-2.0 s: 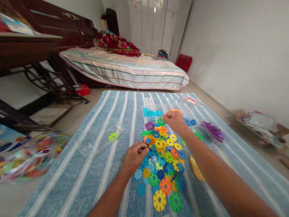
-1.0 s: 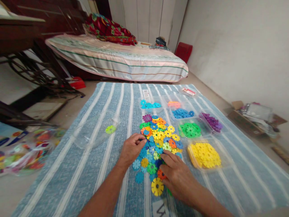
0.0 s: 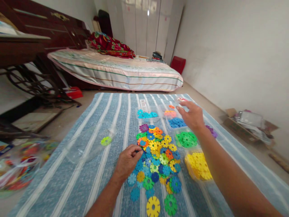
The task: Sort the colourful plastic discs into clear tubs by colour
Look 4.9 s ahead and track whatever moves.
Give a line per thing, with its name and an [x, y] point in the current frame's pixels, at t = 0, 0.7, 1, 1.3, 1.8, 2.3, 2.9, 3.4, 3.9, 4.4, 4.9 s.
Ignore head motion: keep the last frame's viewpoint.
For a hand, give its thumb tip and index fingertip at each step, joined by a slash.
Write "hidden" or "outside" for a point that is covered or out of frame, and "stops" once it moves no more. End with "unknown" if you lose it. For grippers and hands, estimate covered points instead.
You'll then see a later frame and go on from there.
large yellow plastic disc: [153, 207] [153, 208] [151, 202] [153, 204] [153, 201] [199, 166] hidden hidden hidden hidden hidden
lime green plastic disc: [164, 159] [164, 159] [164, 159] [164, 159] [164, 159] [164, 159] [164, 159] [164, 159] [160, 159] [158, 162] [109, 130]
left hand: [142, 152]/[142, 152] [143, 152]/[143, 152] [143, 152]/[143, 152] [143, 151]/[143, 152] [143, 152]/[143, 152] [142, 152]/[143, 153] [155, 174]/[152, 167] [152, 174]/[151, 172] [155, 169]/[154, 171] [154, 167]/[155, 166] [108, 133]/[106, 137]
right hand: [177, 107]/[179, 105] outside/[154, 203] [150, 209]/[150, 205] [150, 213]/[152, 200] [149, 210]/[152, 197] [197, 167]/[194, 164] [164, 170]/[164, 159] [164, 168]/[161, 161] [164, 165]/[163, 154] [163, 167]/[160, 158] [163, 168]/[162, 157]

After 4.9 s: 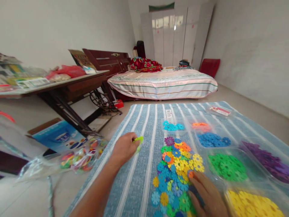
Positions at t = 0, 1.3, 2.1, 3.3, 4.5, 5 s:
lime green plastic disc: [139, 140] [140, 145] stops
dark blue plastic disc: [180, 214] [180, 214] outside hidden hidden [127, 160]
left hand: [138, 141]/[137, 145] [137, 165]/[136, 157] outside [198, 201]/[198, 193] unknown
right hand: [192, 193]/[191, 178] [200, 196]/[195, 183] [199, 192]/[195, 184] [202, 194]/[195, 184] [208, 207]/[200, 189] [207, 212]/[208, 191]

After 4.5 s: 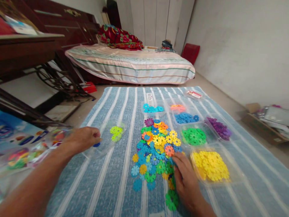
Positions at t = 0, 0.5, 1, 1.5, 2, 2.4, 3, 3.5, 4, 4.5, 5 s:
light blue plastic disc: hidden hidden hidden [171, 157] [151, 109] hidden hidden hidden hidden hidden hidden
light blue plastic disc: hidden hidden hidden hidden hidden hidden [153, 163] [152, 115] hidden hidden hidden
light blue plastic disc: hidden hidden hidden hidden hidden hidden hidden hidden hidden [142, 157] [142, 147]
right hand: [177, 170]/[172, 158] [176, 173]/[178, 158] [177, 173]/[179, 158] [176, 173]/[177, 159] [177, 173]/[177, 159] [178, 174]/[177, 159] [177, 174]/[177, 160] [176, 174]/[176, 160] [176, 175]/[175, 163] [175, 175]/[174, 165] [175, 175]/[175, 165]

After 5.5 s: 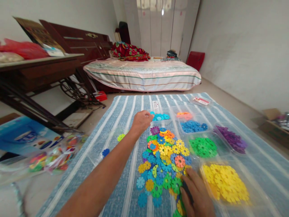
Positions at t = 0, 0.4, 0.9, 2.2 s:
light blue plastic disc: [140, 182] [140, 182] [141, 183] [145, 177]
left hand: [153, 116]/[152, 117] [139, 174]/[138, 176] [137, 188]/[138, 184] [142, 181]/[146, 182]

